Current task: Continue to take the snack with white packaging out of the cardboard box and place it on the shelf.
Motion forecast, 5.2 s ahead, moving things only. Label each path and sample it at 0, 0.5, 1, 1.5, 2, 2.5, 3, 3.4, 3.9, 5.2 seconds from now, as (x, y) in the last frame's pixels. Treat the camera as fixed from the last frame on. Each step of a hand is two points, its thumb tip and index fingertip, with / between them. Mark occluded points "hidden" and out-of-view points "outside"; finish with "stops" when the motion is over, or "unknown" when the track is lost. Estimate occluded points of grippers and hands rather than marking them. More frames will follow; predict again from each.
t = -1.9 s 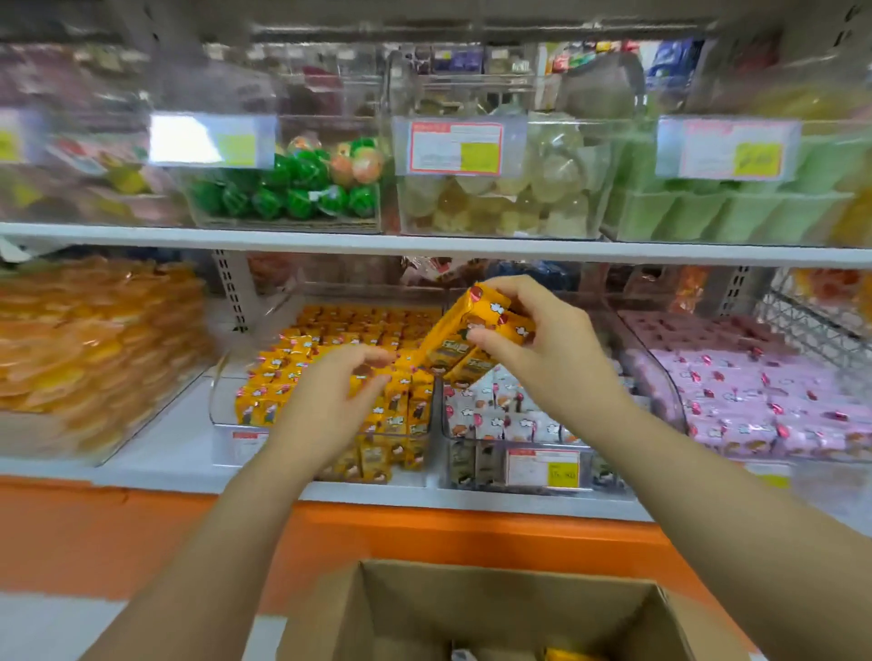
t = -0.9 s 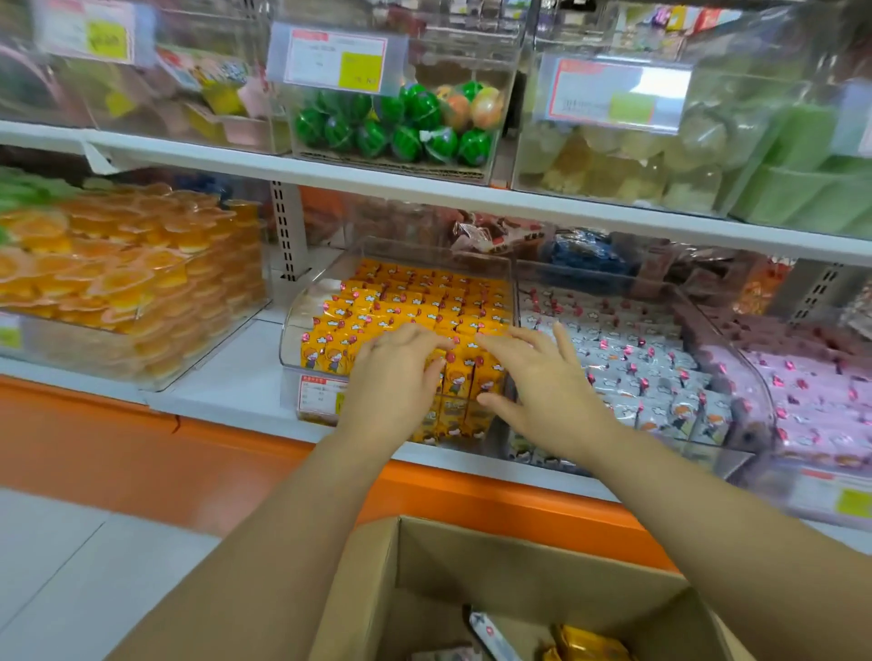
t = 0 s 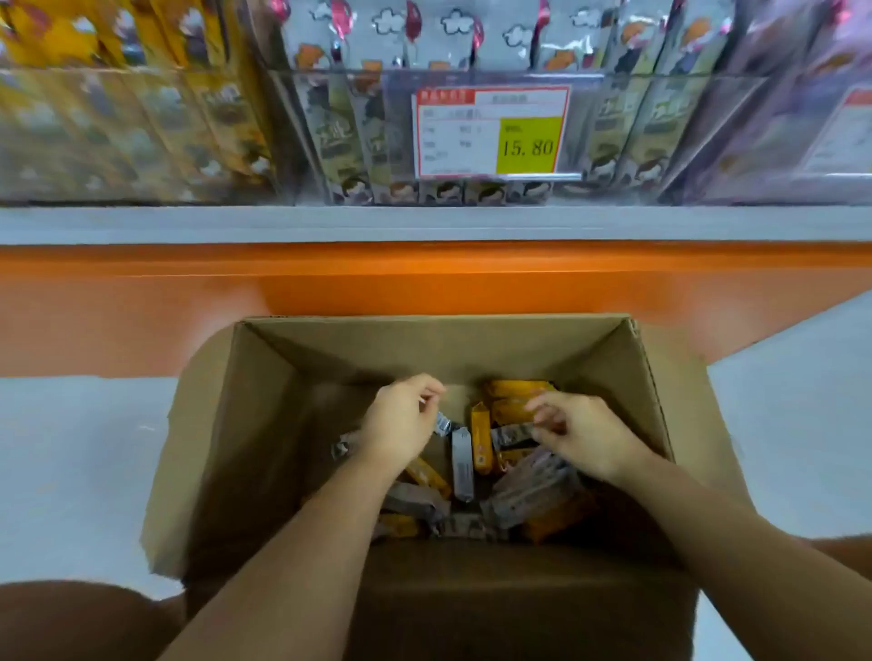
white snack packet: (416, 500) (416, 500) (425, 502) (461, 434) (544, 327) (854, 66) outside outside outside hidden
bunch of white snack packets: (529, 491) (514, 490) (507, 466) (568, 394) (793, 264) outside outside outside outside outside
left hand: (431, 392)/(444, 387) (411, 473)/(413, 456) (416, 502)/(419, 482) (453, 391)/(459, 412) (546, 310)/(554, 283) outside outside outside outside unknown
right hand: (531, 432)/(520, 409) (526, 500)/(521, 459) (512, 469)/(499, 424) (564, 418)/(539, 344) (802, 298)/(857, 176) unknown

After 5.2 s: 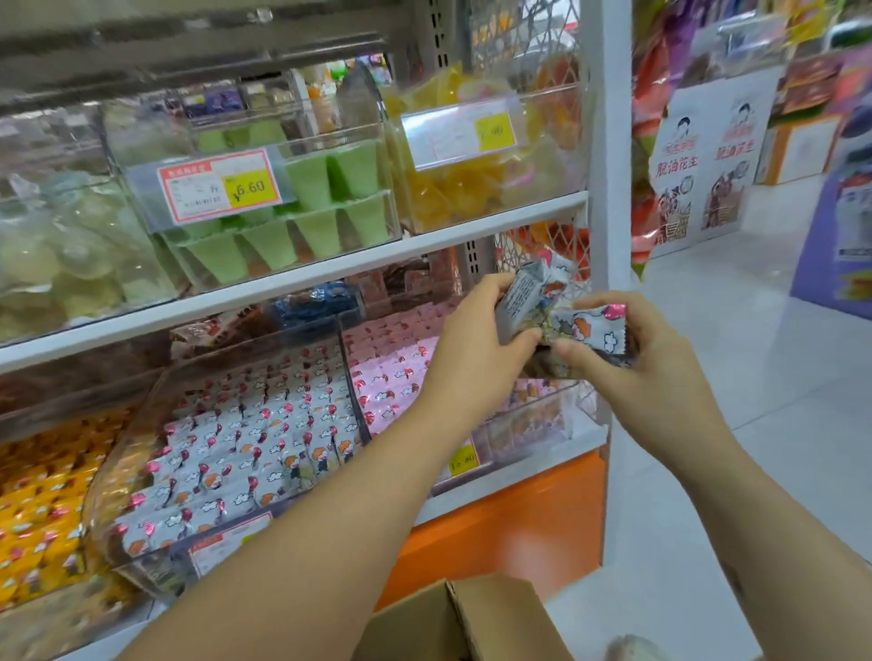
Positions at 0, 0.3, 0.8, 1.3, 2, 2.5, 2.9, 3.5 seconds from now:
white snack packet: (529, 297) (529, 308) (472, 310) (297, 381) (288, 470) (321, 484) (321, 484) hidden
bunch of white snack packets: (586, 335) (597, 331) (571, 313) (397, 371) (346, 442) (372, 453) (362, 452) hidden
left hand: (540, 320)/(526, 268) (558, 314)/(532, 292) (501, 310)/(470, 287) (314, 368)/(297, 327) (291, 467)/(279, 434) (252, 530)/(270, 498) outside outside
right hand: (553, 344)/(566, 309) (592, 336)/(597, 289) (567, 321)/(573, 279) (337, 378)/(340, 318) (308, 453)/(302, 413) (350, 497)/(325, 455) outside outside

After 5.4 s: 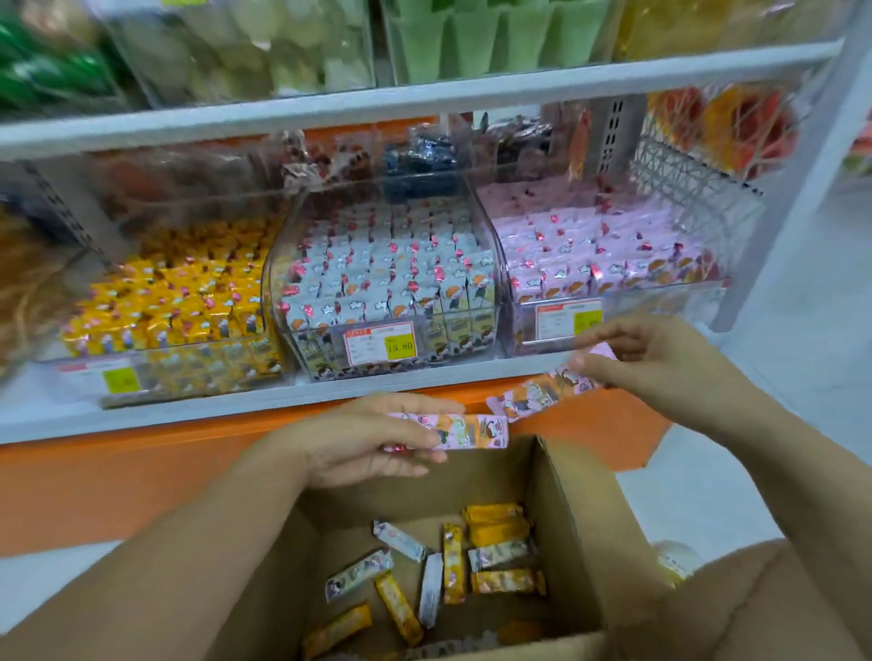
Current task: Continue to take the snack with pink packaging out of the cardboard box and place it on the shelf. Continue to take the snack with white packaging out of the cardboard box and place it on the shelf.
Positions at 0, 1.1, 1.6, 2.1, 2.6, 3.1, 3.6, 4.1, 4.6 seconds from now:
pink snack packet: (450, 432) (737, 173) (691, 228) (683, 245) (673, 263) (673, 263) hidden hidden hidden
pink snack packet: (552, 386) (776, 179) (716, 224) (702, 249) (703, 259) (703, 259) hidden hidden hidden
white snack packet: (358, 574) (358, 574) (358, 574) (358, 574) (358, 574) (358, 574) (358, 574) (371, 564) (372, 562)
left hand: (438, 451)/(448, 430) (742, 185)/(764, 151) (710, 220)/(711, 192) (693, 259)/(708, 205) (661, 282)/(684, 241) (526, 371)/(546, 365) (359, 497)/(374, 487) (360, 574)/(360, 553) (376, 571)/(373, 565)
right hand: (561, 359)/(562, 348) (755, 212)/(779, 177) (705, 238)/(713, 217) (734, 258)/(712, 213) (735, 292)/(706, 225) (592, 380)/(577, 341) (479, 491)/(466, 456) (423, 568)/(413, 531) (402, 566)/(413, 542)

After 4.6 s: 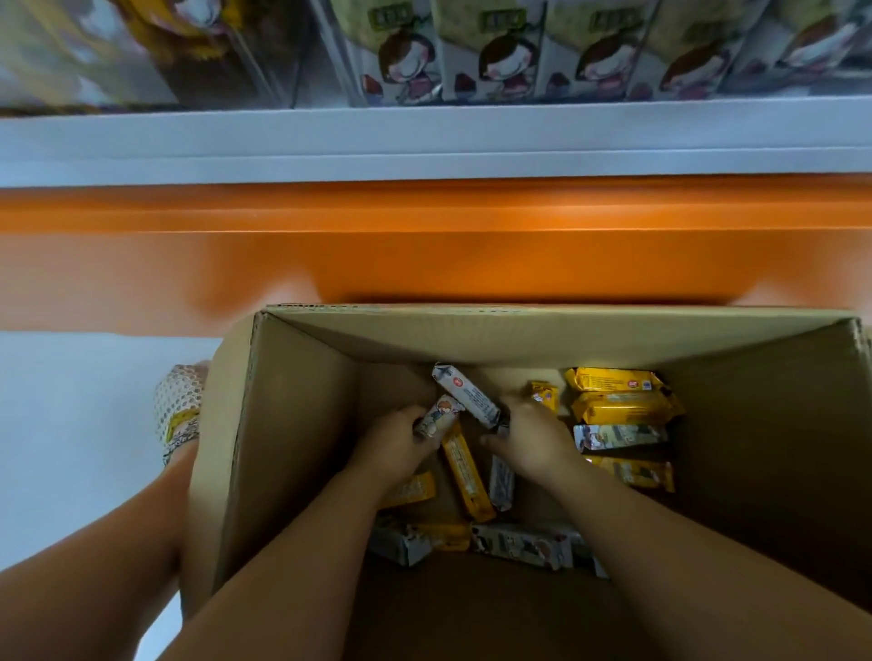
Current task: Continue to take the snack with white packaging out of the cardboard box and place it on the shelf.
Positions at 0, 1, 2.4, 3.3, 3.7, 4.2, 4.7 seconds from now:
white snack packet: (436, 417) (444, 395) hidden hidden hidden hidden hidden
white snack packet: (501, 470) (483, 440) hidden hidden hidden hidden hidden
left hand: (443, 432)/(435, 417) (458, 418)/(438, 376) unknown

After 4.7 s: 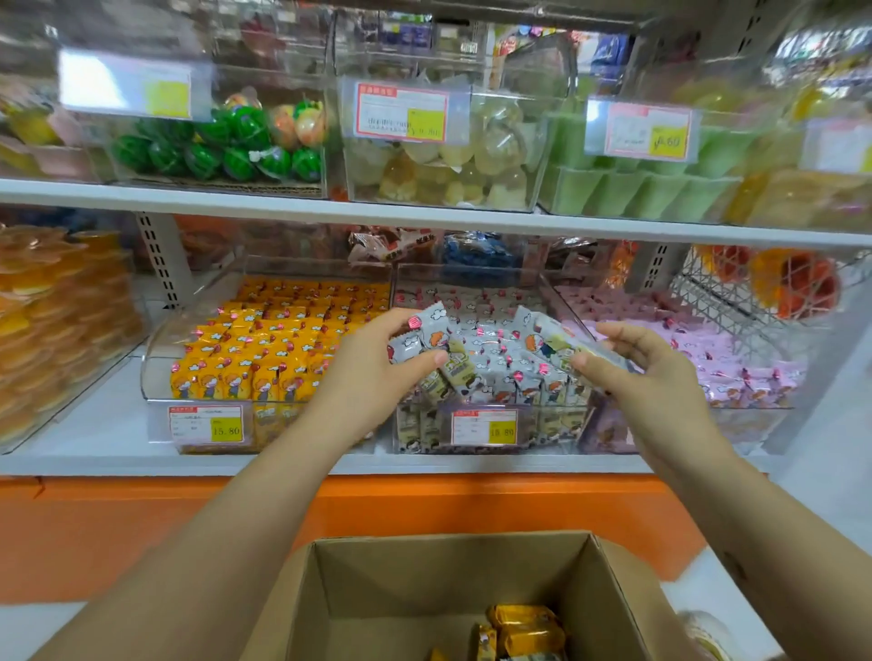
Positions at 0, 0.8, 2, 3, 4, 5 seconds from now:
white snack packet: (413, 361) (504, 366) (525, 380) (533, 390) (532, 401) (532, 401)
white snack packet: (447, 348) (528, 364) (551, 379) (552, 390) (560, 403) (560, 403)
white snack packet: (570, 349) (561, 367) (581, 382) (573, 395) (586, 406) (586, 406)
left hand: (447, 347)/(439, 313) (530, 358)/(513, 320) (550, 381)/(540, 342) (551, 378)/(549, 343) (469, 513)/(489, 497) outside
right hand: (571, 351)/(587, 325) (571, 377)/(569, 320) (574, 373)/(569, 345) (559, 375)/(551, 364) (558, 549)/(548, 504) outside/(532, 601)

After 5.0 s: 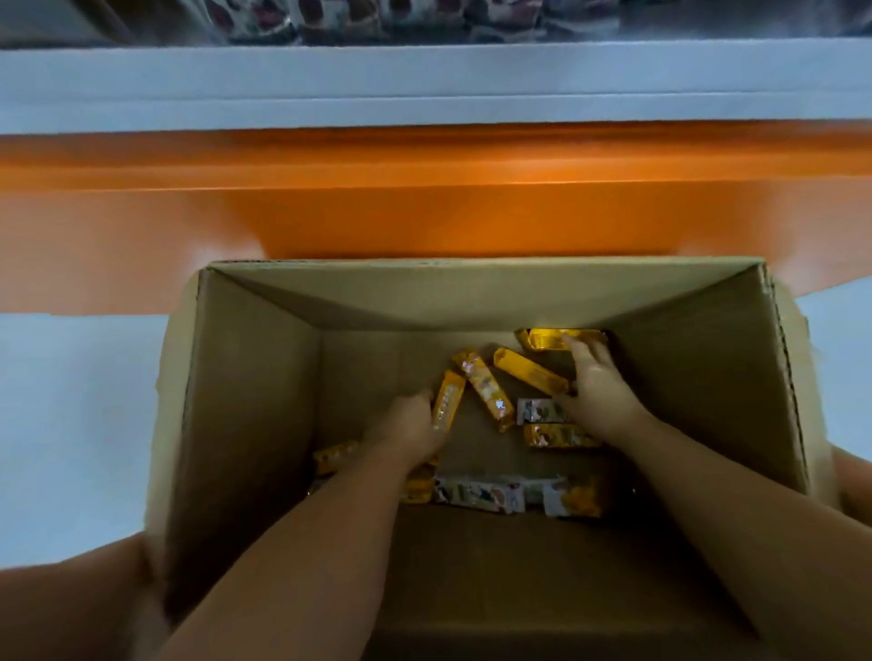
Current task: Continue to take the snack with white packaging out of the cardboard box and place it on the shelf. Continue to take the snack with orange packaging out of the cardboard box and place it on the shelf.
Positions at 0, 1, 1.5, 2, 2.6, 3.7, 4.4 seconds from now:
bunch of orange snack packets: (548, 360) (470, 369) (480, 380) (501, 442) hidden hidden hidden
left hand: (448, 432)/(433, 405) (466, 376)/(453, 361) (474, 382)/(463, 355) (411, 429)/(441, 302) unknown
right hand: (557, 395)/(565, 328) (478, 378)/(494, 352) (490, 405)/(499, 376) (525, 576)/(570, 480) unknown

